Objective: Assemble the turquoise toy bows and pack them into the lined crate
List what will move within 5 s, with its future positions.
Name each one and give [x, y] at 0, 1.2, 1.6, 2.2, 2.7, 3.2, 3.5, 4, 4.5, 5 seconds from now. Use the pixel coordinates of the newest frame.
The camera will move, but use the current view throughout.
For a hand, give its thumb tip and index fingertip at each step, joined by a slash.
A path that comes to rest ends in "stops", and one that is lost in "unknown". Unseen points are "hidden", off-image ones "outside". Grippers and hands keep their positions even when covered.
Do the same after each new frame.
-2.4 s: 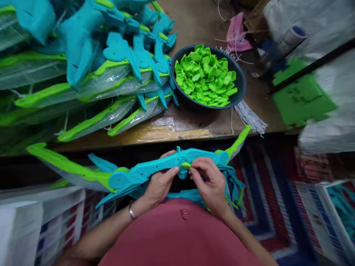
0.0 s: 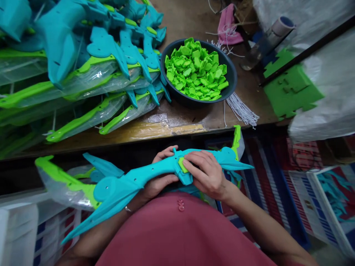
turquoise toy bow: [177, 164] [183, 166] [180, 156] [178, 155] [179, 157] [178, 157] [176, 157] [175, 157] [177, 157] [181, 164]
green plastic cap: hidden hidden hidden [204, 78] [184, 152] [181, 162] [179, 162] [177, 160] [180, 160] [186, 167]
left hand: [181, 178]/[174, 155] [183, 171]/[181, 160] [173, 156]/[174, 147] [172, 154]/[176, 147] [175, 155]/[178, 151] [179, 163]/[180, 152] [178, 164]/[178, 150] [181, 164]/[177, 152] [182, 163]/[179, 153] [185, 168]/[180, 156]
right hand: [192, 171]/[179, 164] [196, 160]/[195, 152] [201, 94]/[198, 93] [206, 78]/[204, 82] [191, 154]/[186, 150] [185, 161]/[182, 161] [183, 158]/[176, 158] [182, 157]/[174, 155] [179, 159]/[177, 148] [196, 152]/[193, 145]

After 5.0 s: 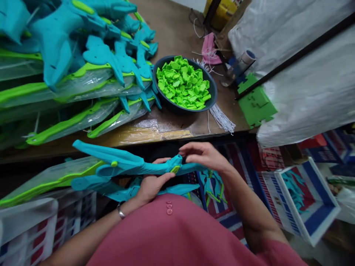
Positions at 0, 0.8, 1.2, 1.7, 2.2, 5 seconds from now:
turquoise toy bow: [171, 166] [168, 186] [170, 191] [174, 196] [188, 191] [129, 183]
green plastic cap: hidden [173, 181] [176, 186] [184, 185] [193, 185] [127, 189]
white string: [209, 122] [196, 133] [175, 153] [208, 154] [222, 158] [187, 126]
left hand: [175, 171]/[170, 159] [164, 184]/[172, 174] [169, 192]/[179, 182] [173, 199]/[180, 193] [184, 196]/[187, 193] [83, 201]/[62, 204]
right hand: [184, 154]/[182, 148] [196, 147]/[196, 152] [179, 161]/[181, 164] [238, 112]/[242, 114] [282, 139]/[281, 138] [189, 127]/[187, 126]

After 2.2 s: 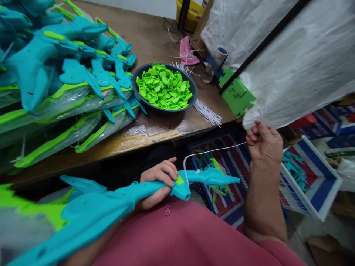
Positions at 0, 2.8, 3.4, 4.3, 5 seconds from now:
turquoise toy bow: [175, 186] [121, 189] [166, 165] [186, 173] [145, 177]
green plastic cap: [179, 180] [117, 195] [156, 185] [188, 176] hidden
white string: [210, 151] [175, 127] [200, 146] [220, 156] [110, 179]
left hand: [172, 191]/[174, 188] [71, 211]/[53, 218] unknown
right hand: [256, 123]/[256, 123] [176, 127]/[176, 126] [207, 145]/[205, 147] [224, 156]/[223, 158] [137, 165]/[127, 173]

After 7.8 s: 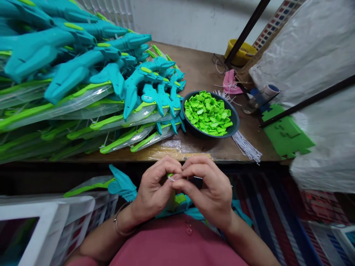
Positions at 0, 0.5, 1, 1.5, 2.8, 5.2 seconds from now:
turquoise toy bow: [183, 205] [180, 203] [179, 204] [176, 204] [176, 203] [86, 37]
left hand: [182, 176]/[184, 180] [171, 173]/[173, 179] [174, 173]/[171, 175] [170, 173]/[170, 177] [169, 170]/[167, 180] [98, 144]/[91, 136]
right hand: [176, 181]/[180, 180] [171, 175]/[178, 180] [181, 178]/[173, 180] [176, 173]/[173, 177] [173, 176]/[172, 177] [187, 221]/[189, 215]

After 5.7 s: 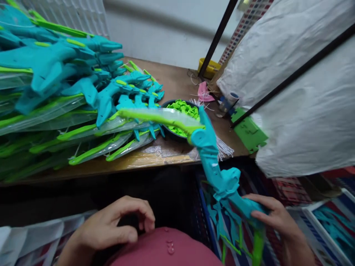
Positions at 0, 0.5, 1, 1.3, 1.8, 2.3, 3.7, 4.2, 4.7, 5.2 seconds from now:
turquoise toy bow: [226, 185] [208, 124] [148, 144] [146, 141] [157, 141] [159, 149] [161, 157] [132, 143] [90, 135] [131, 179]
green plastic cap: hidden hidden hidden hidden [192, 121] [168, 150] [166, 161] [124, 146] hidden hidden
left hand: [139, 243]/[153, 228] [177, 173]/[179, 168] [154, 150]/[156, 158] [144, 144]/[159, 148] [153, 143]/[164, 149] [161, 149]/[165, 154] [165, 161]/[164, 166] [119, 139]/[140, 145] [95, 107]/[120, 116] [124, 163]/[131, 168]
right hand: [246, 208]/[242, 199] [196, 166]/[194, 161] [177, 167]/[175, 161] [193, 124]/[192, 125] [190, 120]/[192, 120] [175, 159]/[170, 158] [169, 162]/[166, 156] [186, 127]/[183, 127] [183, 124]/[182, 124] [183, 127]/[179, 126]

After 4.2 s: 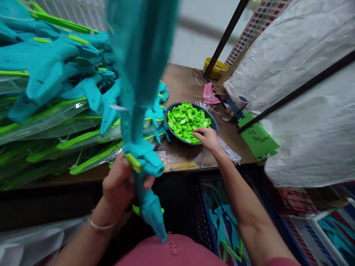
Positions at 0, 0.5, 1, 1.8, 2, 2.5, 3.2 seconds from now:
turquoise toy bow: [142, 159] [96, 152] [139, 199] [150, 227] [148, 229] [145, 225] [156, 218]
green plastic cap: hidden hidden [192, 135] [154, 220] [152, 221] [149, 213] [159, 208]
left hand: [129, 157]/[150, 160] [102, 120]/[129, 127] [132, 181]/[138, 184] [141, 221]/[146, 213] [142, 222]/[148, 213] [140, 210]/[146, 207] [135, 222]/[154, 200]
right hand: [193, 133]/[190, 132] [190, 129]/[188, 128] [192, 134]/[187, 132] [158, 238]/[156, 232] [154, 244]/[152, 235] outside/[149, 219] [165, 238]/[155, 218]

